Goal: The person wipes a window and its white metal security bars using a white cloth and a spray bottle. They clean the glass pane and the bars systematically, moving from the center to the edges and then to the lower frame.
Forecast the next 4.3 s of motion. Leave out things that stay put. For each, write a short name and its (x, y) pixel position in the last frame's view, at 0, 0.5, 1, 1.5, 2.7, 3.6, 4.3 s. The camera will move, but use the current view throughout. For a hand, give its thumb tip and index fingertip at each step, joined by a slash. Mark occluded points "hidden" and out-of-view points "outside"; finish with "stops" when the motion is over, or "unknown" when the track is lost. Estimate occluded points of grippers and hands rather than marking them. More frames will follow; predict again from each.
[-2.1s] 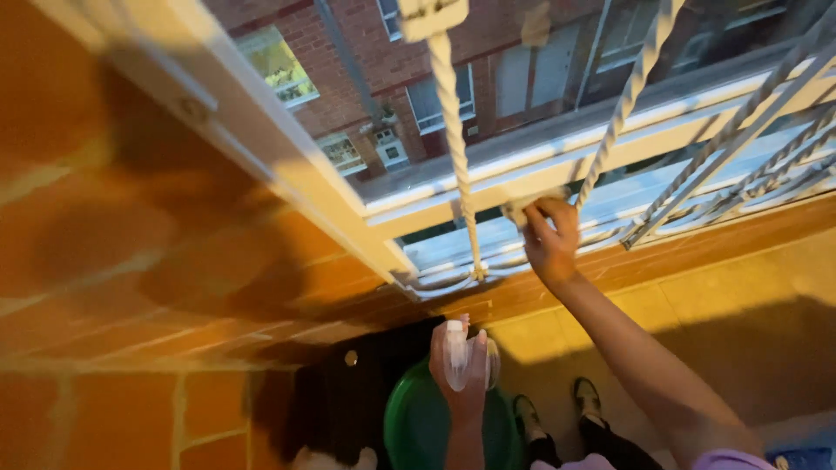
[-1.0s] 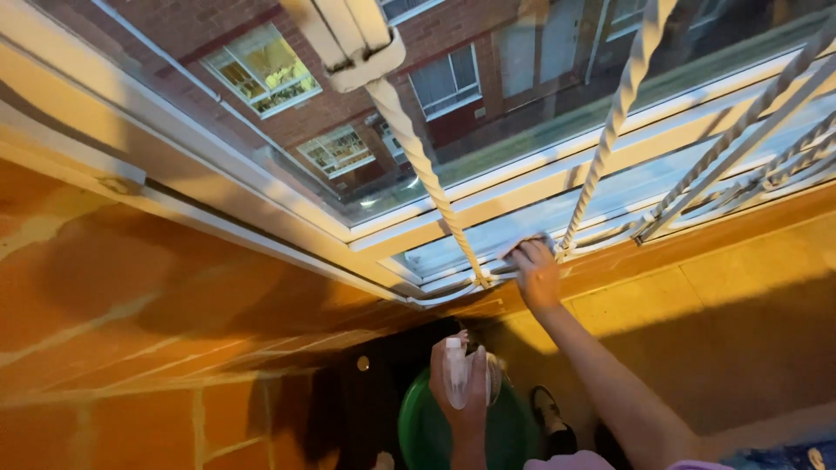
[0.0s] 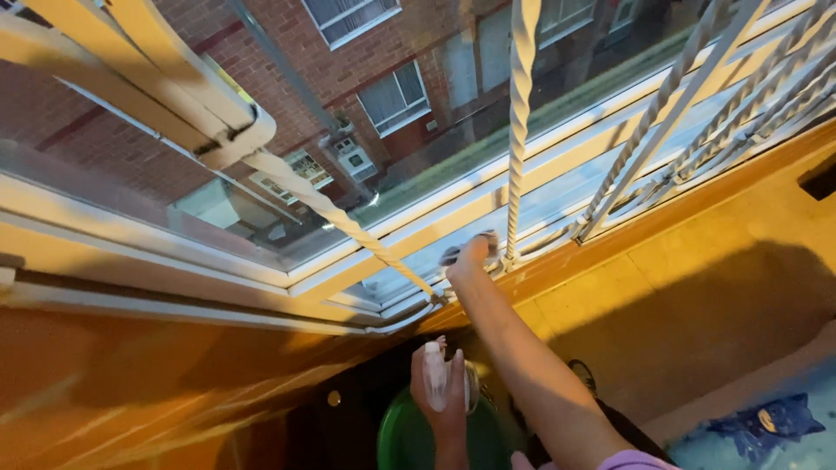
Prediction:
white cleaning cloth: (473, 249) (471, 238) (629, 175) (538, 187) (509, 204) (434, 239) (426, 285)
clear spray bottle: (444, 377) (479, 367) (509, 341) (515, 328) (478, 360) (455, 395) (456, 417)
left hand: (455, 349)/(443, 339) (491, 344)/(475, 332) (523, 317)/(509, 303) (531, 305)/(515, 292) (494, 336)/(482, 326) (467, 369)/(453, 359) (467, 396)/(455, 385)
right hand: (488, 236)/(469, 235) (490, 225)/(488, 212) (624, 192)/(624, 186) (539, 194)/(554, 197) (500, 219)/(497, 211) (432, 255)/(426, 234) (432, 305)/(426, 296)

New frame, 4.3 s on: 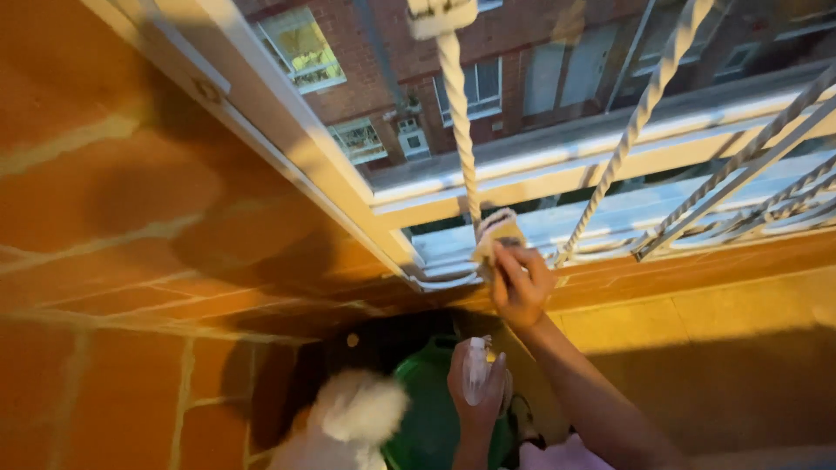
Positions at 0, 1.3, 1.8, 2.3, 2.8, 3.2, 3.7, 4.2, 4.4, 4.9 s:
white cleaning cloth: (496, 235) (342, 190) (232, 33) (355, 201) (439, 85) (467, 175) (521, 216) (488, 191) (490, 209) outside
clear spray bottle: (482, 369) (455, 360) (452, 356) (449, 353) (469, 358) (471, 359) (478, 363) (456, 374) (462, 370) (524, 358)
left hand: (498, 353)/(488, 342) (416, 360)/(415, 352) unknown
right hand: (496, 256)/(494, 244) (346, 200)/(339, 170) (234, 66)/(222, 12) (369, 216)/(354, 193) (439, 117)/(434, 95) (474, 191)/(463, 180) (527, 235)/(524, 232) (488, 216)/(482, 198) (495, 227)/(484, 213) (691, 62)/(774, 1)

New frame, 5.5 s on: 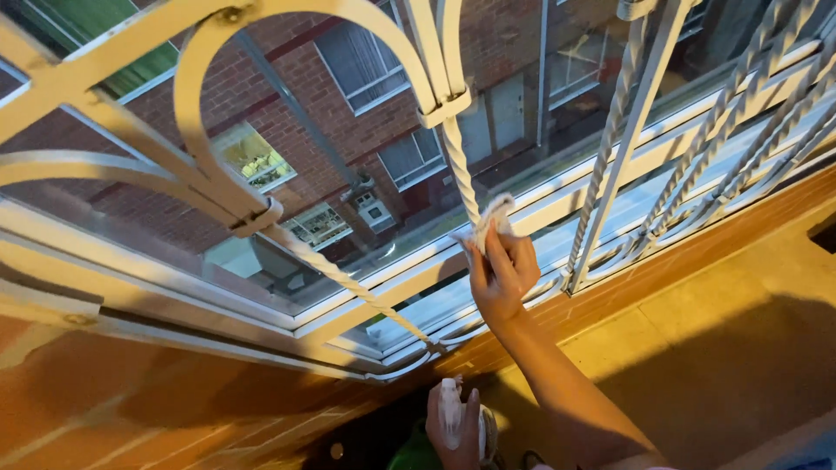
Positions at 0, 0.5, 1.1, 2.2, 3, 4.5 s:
white cleaning cloth: (489, 222) (495, 263) (650, 181) (587, 256) (513, 245) outside
clear spray bottle: (458, 415) (476, 411) (525, 386) (557, 349) (521, 371) (617, 333)
left hand: (470, 389)/(459, 378) (490, 387)/(477, 375) (546, 366)/(529, 346) (578, 333)/(565, 316) (536, 347)/(522, 336) (640, 315)/(613, 299)
right hand: (468, 240)/(489, 224) (485, 278)/(500, 263) (626, 206)/(641, 202) (579, 256)/(580, 257) (505, 254)/(503, 263) outside

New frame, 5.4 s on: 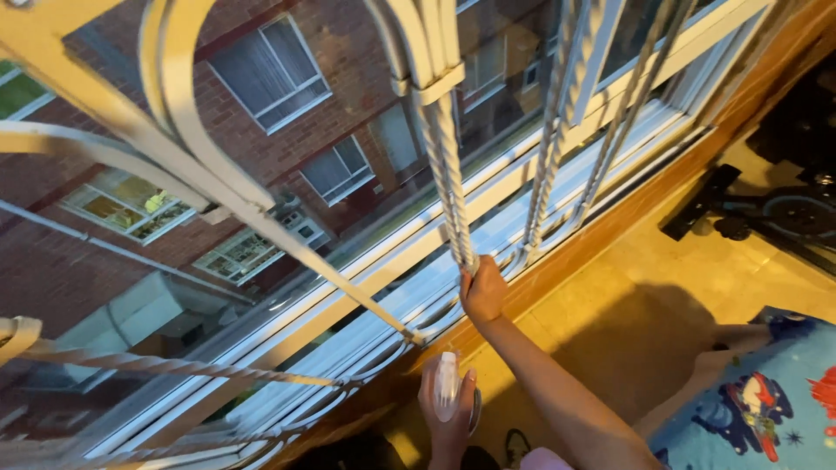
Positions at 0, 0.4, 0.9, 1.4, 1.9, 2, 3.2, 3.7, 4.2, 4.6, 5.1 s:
white cleaning cloth: (470, 265) (549, 214) (566, 96) (543, 191) (539, 233) (545, 229) (613, 156) (632, 92) (610, 97) (603, 105) (603, 102)
clear spray bottle: (451, 388) (488, 353) (510, 300) (502, 293) (509, 289) (516, 287) (658, 237) (610, 250) (579, 242) stops
left hand: (469, 371)/(456, 355) (510, 340)/(503, 326) (535, 294)/(528, 279) (528, 287)/(522, 274) (537, 286)/(531, 268) (544, 284)/(539, 267) (684, 226)/(667, 215) (631, 235)/(608, 229) (602, 225)/(591, 221) (599, 234)/(591, 224) (595, 241)/(589, 222)
right hand: (464, 270)/(472, 266) (550, 236)/(555, 207) (553, 100)/(573, 91) (535, 188)/(545, 189) (530, 235)/(543, 226) (542, 233)/(553, 225) (604, 154)/(613, 149) (626, 116)/(648, 88) (606, 116)/(620, 82) (589, 132)/(633, 89) (597, 129)/(631, 84)

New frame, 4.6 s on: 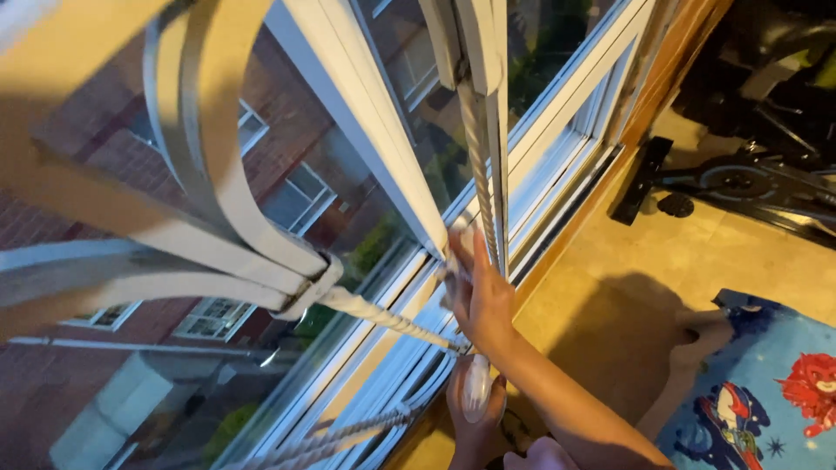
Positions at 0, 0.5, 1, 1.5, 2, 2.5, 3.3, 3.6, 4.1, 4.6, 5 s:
white cleaning cloth: (460, 248) (459, 245) (459, 240) (455, 252) (563, 182) (476, 218) (555, 185) (539, 146) (639, 25) (529, 177) (607, 69)
clear spray bottle: (477, 388) (483, 380) (483, 370) (473, 366) (477, 359) (483, 337) (521, 315) (537, 290) (569, 256) (561, 261) (574, 252)
left hand: (500, 379)/(491, 365) (504, 373)/(492, 352) (502, 364)/(469, 337) (494, 365)/(469, 333) (500, 348)/(485, 331) (507, 322)/(495, 310) (544, 298)/(530, 288) (564, 272)/(548, 270) (592, 237)/(575, 236) (576, 239)/(559, 237) (591, 232)/(574, 232)
right hand: (459, 268)/(481, 242) (467, 262)/(477, 236) (462, 258)/(474, 232) (454, 271)/(465, 244) (559, 189)/(565, 191) (500, 215)/(481, 215) (558, 213)/(543, 199) (532, 176)/(518, 158) (603, 72)/(607, 77) (532, 192)/(526, 187) (596, 96)/(611, 64)

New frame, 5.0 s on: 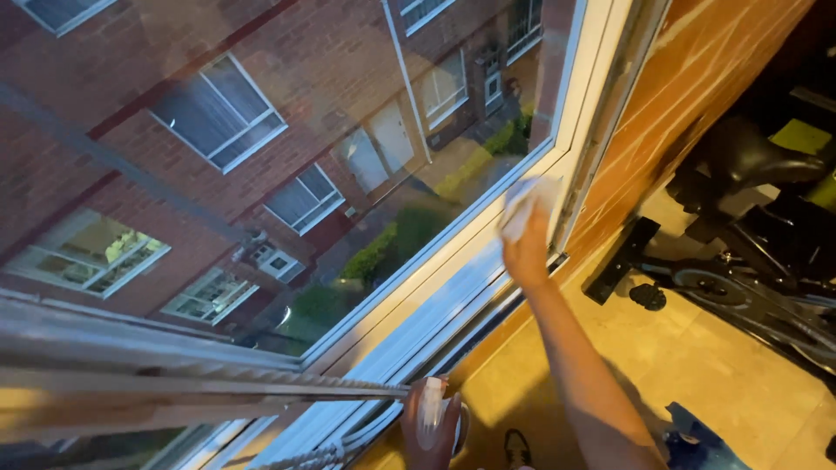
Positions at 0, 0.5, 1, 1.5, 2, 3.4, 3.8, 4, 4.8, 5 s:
white cleaning cloth: (525, 204) (452, 268) (375, 351) (343, 365) (318, 389) (344, 444) (376, 433) (353, 452) (365, 439) (404, 412)
clear spray bottle: (435, 413) (430, 440) (416, 462) outside outside outside outside outside outside outside
left hand: (455, 394)/(447, 384) (448, 419)/(436, 403) (430, 433)/(418, 420) outside/(390, 462) outside outside outside outside outside outside
right hand: (510, 229)/(530, 199) (436, 295)/(434, 283) (384, 374)/(376, 370) (350, 394)/(340, 359) (307, 389)/(318, 379) (355, 453)/(345, 432) (393, 441)/(364, 430) (360, 454)/(350, 437) (375, 451)/(356, 436) (404, 432)/(379, 421)

